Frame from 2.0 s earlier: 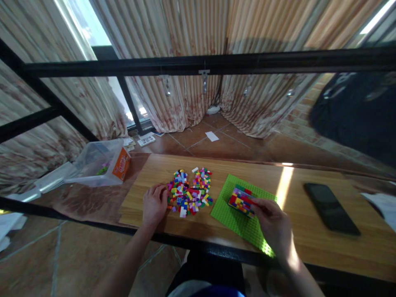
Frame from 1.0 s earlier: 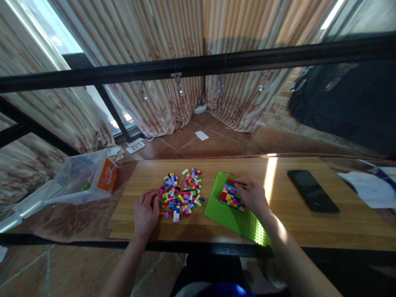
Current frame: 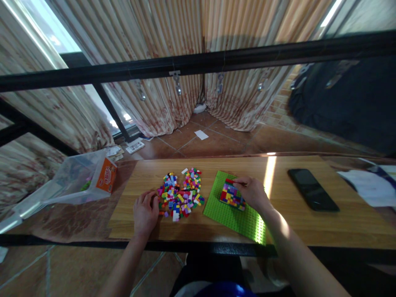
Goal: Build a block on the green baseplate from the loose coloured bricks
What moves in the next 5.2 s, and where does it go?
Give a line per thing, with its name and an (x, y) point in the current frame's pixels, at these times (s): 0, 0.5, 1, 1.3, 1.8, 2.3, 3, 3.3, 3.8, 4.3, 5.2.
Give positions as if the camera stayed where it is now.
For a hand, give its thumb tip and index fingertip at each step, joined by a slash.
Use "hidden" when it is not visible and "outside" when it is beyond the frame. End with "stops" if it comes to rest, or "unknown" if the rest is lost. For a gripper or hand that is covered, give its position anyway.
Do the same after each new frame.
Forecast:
small lilac brick: hidden hidden hidden hidden hidden hidden hidden hidden (194, 191) (198, 194) (246, 188)
right hand: (235, 182)/(231, 182) (234, 184)/(231, 184) (234, 205)/(242, 184) (239, 199)/(243, 180) (189, 199)/(184, 196) (188, 197)/(185, 197) (188, 199)/(191, 196) (189, 198)/(190, 196) (186, 191)/(185, 195) (192, 195)/(191, 195) (246, 189)/(246, 188)

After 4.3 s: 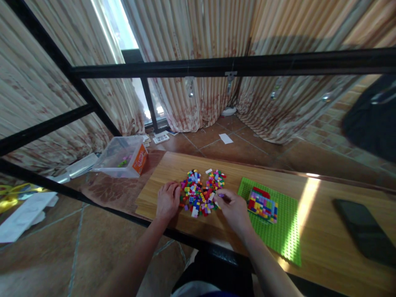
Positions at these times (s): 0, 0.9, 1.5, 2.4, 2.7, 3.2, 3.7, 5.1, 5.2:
small lilac brick: (221, 196) (277, 204) (255, 192) (241, 190) (241, 189) (247, 193) (269, 207) (313, 252) (325, 264)
left hand: (179, 188)/(181, 187) (180, 188)/(180, 186) (179, 188)/(179, 185) (180, 188)/(180, 186) (180, 188)/(180, 186) (179, 189)/(180, 186) (179, 188)/(180, 186) (174, 186)/(172, 180) (180, 188)/(177, 180)
right hand: (216, 195)/(214, 195) (277, 206)/(277, 204) (257, 193)/(253, 192) (256, 193)/(252, 188) (241, 190)/(239, 190) (245, 193)/(242, 191) (271, 213)/(266, 209) (315, 258)/(307, 247) (322, 267)/(314, 255)

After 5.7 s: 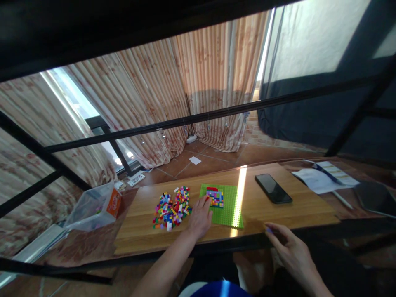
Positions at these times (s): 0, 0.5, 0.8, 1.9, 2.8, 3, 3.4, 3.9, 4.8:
small lilac brick: (269, 229) (238, 190) (227, 186) (212, 195) stops
left hand: (211, 213)/(212, 200) (211, 211)/(215, 202) (215, 215)/(218, 203) (217, 211)/(206, 193) stops
right hand: (267, 232)/(265, 226) (238, 192)/(236, 192) (228, 187)/(226, 187) (215, 196)/(211, 194) (215, 197)/(214, 196) (215, 196)/(214, 196) (216, 197)/(214, 196) (216, 195)/(216, 195) (219, 200)/(212, 196)

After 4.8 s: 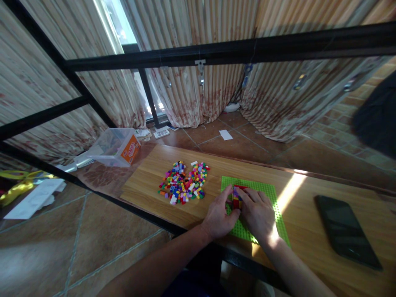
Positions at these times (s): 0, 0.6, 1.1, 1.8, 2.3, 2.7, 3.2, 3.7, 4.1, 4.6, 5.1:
long red brick: hidden hidden hidden hidden hidden hidden (187, 185) (195, 176) (230, 203) (243, 212) (250, 206)
left hand: (238, 213)/(232, 186) (237, 214)/(233, 186) (235, 211)/(231, 186) (224, 199)/(229, 182) (224, 200)/(228, 185) (194, 193)/(197, 183) (191, 186)/(191, 181) (196, 180)/(199, 180) (234, 195)/(232, 205) (244, 201)/(238, 212) (245, 199)/(242, 203)
right hand: (243, 200)/(236, 189) (242, 202)/(235, 190) (259, 197)/(250, 180) (257, 198)/(250, 189) (255, 198)/(247, 193) (255, 198)/(250, 194) (254, 198)/(250, 195) (261, 194)/(257, 191) (256, 200)/(249, 193) (246, 214)/(236, 210) (251, 211)/(244, 204)

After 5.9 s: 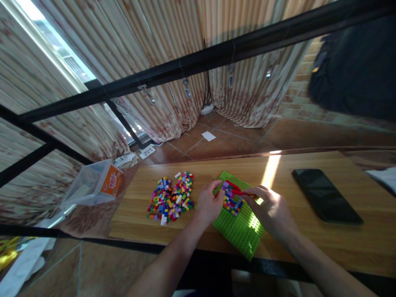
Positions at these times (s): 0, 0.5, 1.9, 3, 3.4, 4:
long red brick: (238, 192) (236, 195) (229, 191) stops
left hand: (222, 192)/(223, 183) (223, 194)/(225, 186) (223, 195)/(227, 185) (200, 197)/(201, 184) (165, 210)/(170, 205) (175, 216)/(178, 206)
right hand: (246, 196)/(243, 196) (240, 197)/(239, 197) (232, 192)/(232, 196) (247, 195)/(244, 192) (245, 196)/(243, 194) (241, 199)/(239, 195)

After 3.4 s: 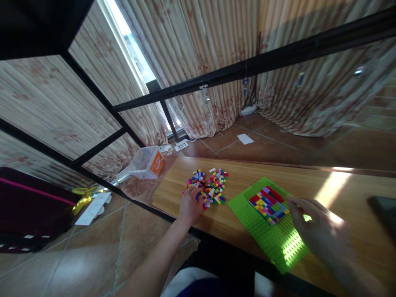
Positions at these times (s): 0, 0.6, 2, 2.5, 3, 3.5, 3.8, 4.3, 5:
light blue brick: hidden hidden hidden (233, 201) (255, 212) (254, 213) (243, 209) (242, 210) (239, 207)
left hand: (199, 196)/(203, 193) (206, 203)/(210, 195) (193, 180)/(197, 176) (229, 205)/(230, 200) (261, 215)/(259, 214) (260, 214)/(259, 217) (248, 211)/(247, 214) (244, 213)/(245, 212) (241, 209)/(240, 204)
right hand: (290, 204)/(288, 202) (283, 206)/(281, 203) (279, 208)/(276, 203) (262, 214)/(259, 200) (262, 217)/(258, 213) (266, 215)/(262, 211) (288, 197)/(281, 194) (277, 194)/(273, 193) (252, 217)/(249, 220)

